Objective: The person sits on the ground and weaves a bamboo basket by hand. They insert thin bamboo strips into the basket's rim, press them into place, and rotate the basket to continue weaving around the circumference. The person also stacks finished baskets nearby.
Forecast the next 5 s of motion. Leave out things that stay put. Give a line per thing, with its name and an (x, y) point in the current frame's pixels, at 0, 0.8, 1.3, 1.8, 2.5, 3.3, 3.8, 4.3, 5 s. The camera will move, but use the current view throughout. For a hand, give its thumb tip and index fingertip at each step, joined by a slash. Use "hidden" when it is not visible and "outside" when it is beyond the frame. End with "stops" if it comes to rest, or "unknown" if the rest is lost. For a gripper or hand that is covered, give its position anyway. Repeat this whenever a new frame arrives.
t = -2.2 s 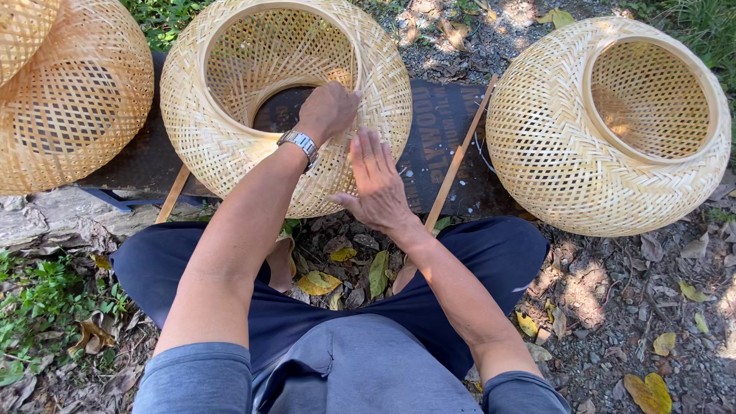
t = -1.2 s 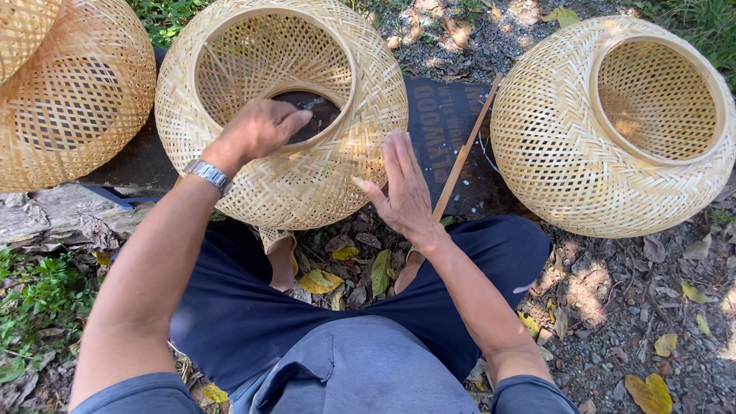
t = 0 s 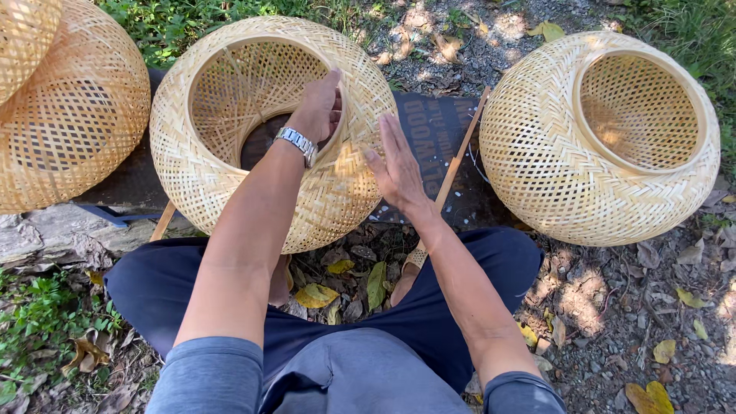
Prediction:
round woven bamboo basket: (275, 132) (278, 128) (274, 126) (276, 127) (277, 130) (281, 132) (277, 142) (299, 134) (297, 130)
left hand: (337, 71)/(348, 91) (342, 89)/(343, 105) (340, 96)/(341, 111) (341, 97)/(342, 115) (347, 110)/(346, 126) (352, 89)/(348, 107) (240, 190)/(175, 192) (182, 138)/(165, 125) (202, 165)/(164, 156)
right hand: (367, 151)/(385, 115) (349, 152)/(390, 119) (339, 166)/(381, 130) (335, 176)/(375, 134) (339, 179)/(375, 144) (379, 85)/(391, 68) (379, 79)/(392, 70) (401, 161)/(408, 151) (425, 99)/(426, 84)

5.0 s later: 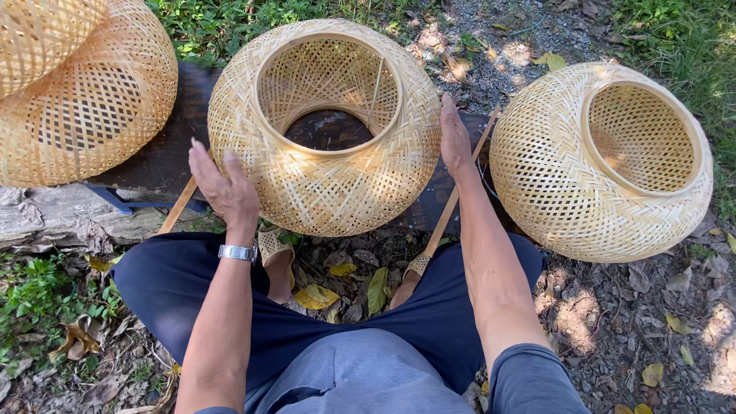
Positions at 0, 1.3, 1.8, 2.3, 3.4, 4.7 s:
round woven bamboo basket: (324, 127) (331, 129) (320, 130) (327, 127) (378, 79) (359, 102)
left hand: (231, 153)/(193, 140) (407, 119)/(389, 116) (222, 189)/(197, 192) (258, 212)/(281, 203) (298, 122)/(323, 131) (392, 53)/(390, 51)
right hand: (449, 107)/(447, 94) (447, 112)/(453, 96) (425, 125)/(446, 102) (328, 148)/(348, 151) (471, 71)/(450, 67) (425, 157)/(406, 140)

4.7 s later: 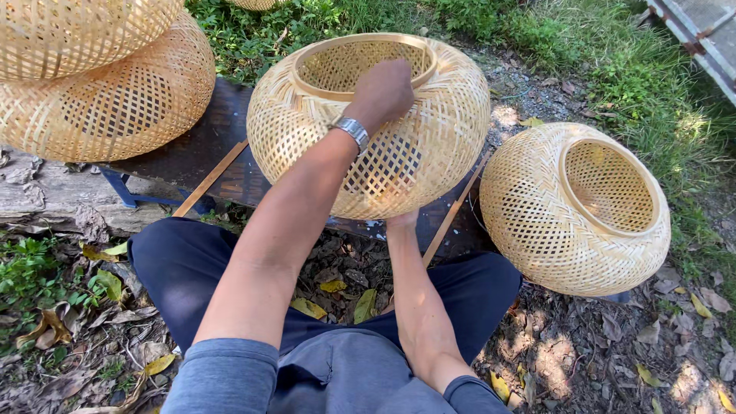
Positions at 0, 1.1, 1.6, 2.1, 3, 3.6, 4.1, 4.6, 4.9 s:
round woven bamboo basket: (368, 124) (352, 132) (347, 139) (344, 144) (349, 141) (419, 113) (395, 125) (407, 137) (414, 145)
left hand: (402, 85)/(399, 84) (377, 105)/(367, 118) (374, 132)/(366, 141) (369, 157)/(364, 162) (418, 138)/(395, 147) (353, 86)/(362, 95) (304, 96)/(327, 108) (356, 98)/(372, 103) (372, 113)/(387, 116)
right hand: (419, 180)/(403, 164) (375, 197)/(364, 195) (393, 201)/(367, 188) (420, 217)/(388, 208) (425, 208)/(400, 195) (501, 131)/(468, 119) (479, 143)/(448, 135) (493, 161)/(464, 149) (414, 192)/(425, 103)

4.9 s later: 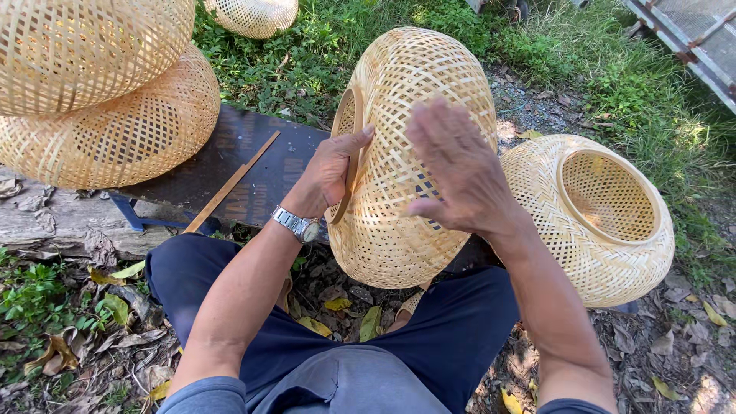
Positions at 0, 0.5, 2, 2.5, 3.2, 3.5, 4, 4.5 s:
round woven bamboo basket: (412, 158) (409, 157) (406, 153) (405, 160) (366, 138) (358, 127) (345, 126) (346, 127)
left hand: (368, 128)/(383, 130) (354, 135)/(369, 137) (342, 124)/(366, 129) (350, 90)/(376, 99) (369, 88)/(365, 122) (384, 108)/(382, 119) (387, 118)/(376, 127) (390, 138)/(376, 141)
right hand: (411, 206)/(419, 117) (371, 240)/(368, 135) (377, 242)/(368, 156) (414, 182)/(418, 104) (389, 228)/(405, 136) (386, 222)/(400, 141) (399, 177)/(449, 82) (431, 117)/(467, 25)

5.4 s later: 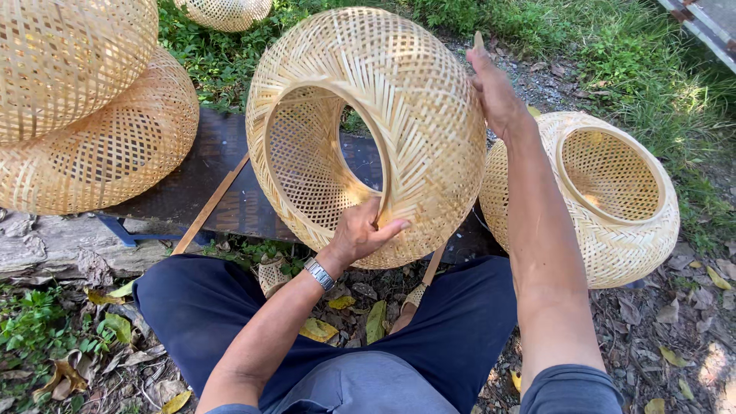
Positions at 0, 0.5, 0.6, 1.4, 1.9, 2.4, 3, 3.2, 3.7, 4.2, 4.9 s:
round woven bamboo basket: (366, 138) (378, 143) (374, 142) (331, 116) (392, 93) (408, 94) (399, 88) (398, 97) (339, 102) (364, 121) (382, 126)
left hand: (407, 225)/(392, 197) (315, 61)/(353, 66) (334, 61)/(356, 58) (345, 78)/(354, 97) (344, 104)/(355, 113) (317, 109)/(335, 115) (302, 36)/(337, 35) (313, 44)/(332, 48) (322, 60)/(328, 99) (335, 113)/(332, 142) (324, 186)/(326, 176)
right hand: (479, 49)/(471, 52) (477, 78)/(464, 73) (481, 80)/(480, 66) (424, 147)/(443, 78) (536, 114)/(474, 99) (541, 103)/(485, 99) (519, 135)/(470, 122) (513, 131)/(475, 120) (343, 204)/(357, 109) (493, 54)/(483, 65) (477, 105)/(439, 103)

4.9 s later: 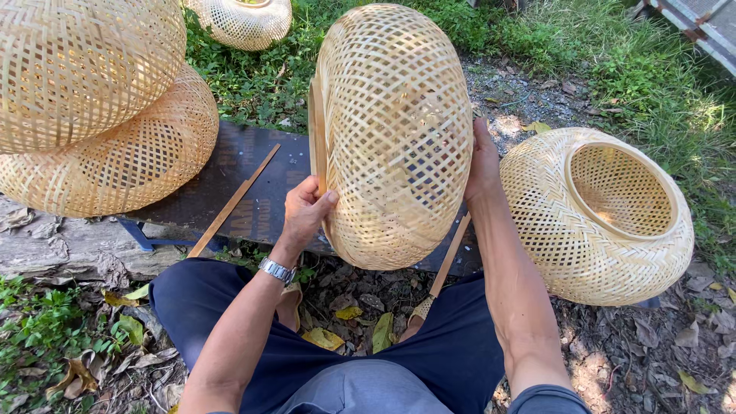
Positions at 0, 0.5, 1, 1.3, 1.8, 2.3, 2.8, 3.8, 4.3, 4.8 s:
round woven bamboo basket: (392, 136) (408, 125) (386, 122) (372, 133) (419, 123) (416, 101) (408, 92) (419, 82) (452, 92) (433, 85)
left hand: (335, 192)/(337, 182) (308, 99)/(346, 124) (307, 143)/(325, 134) (303, 183)/(323, 169) (367, 187)/(376, 175) (385, 179)/(390, 169) (378, 173)/(384, 164) (333, 106)/(348, 104) (271, 134)/(287, 124) (280, 117)/(308, 89)
right hand: (484, 118)/(447, 115) (496, 155)/(454, 148) (486, 162)/(441, 151) (433, 104)/(404, 129) (437, 7)/(421, 56) outside/(418, 50) outside/(404, 42) (511, 55)/(484, 53) (513, 150)/(497, 123) (491, 149)/(475, 123)

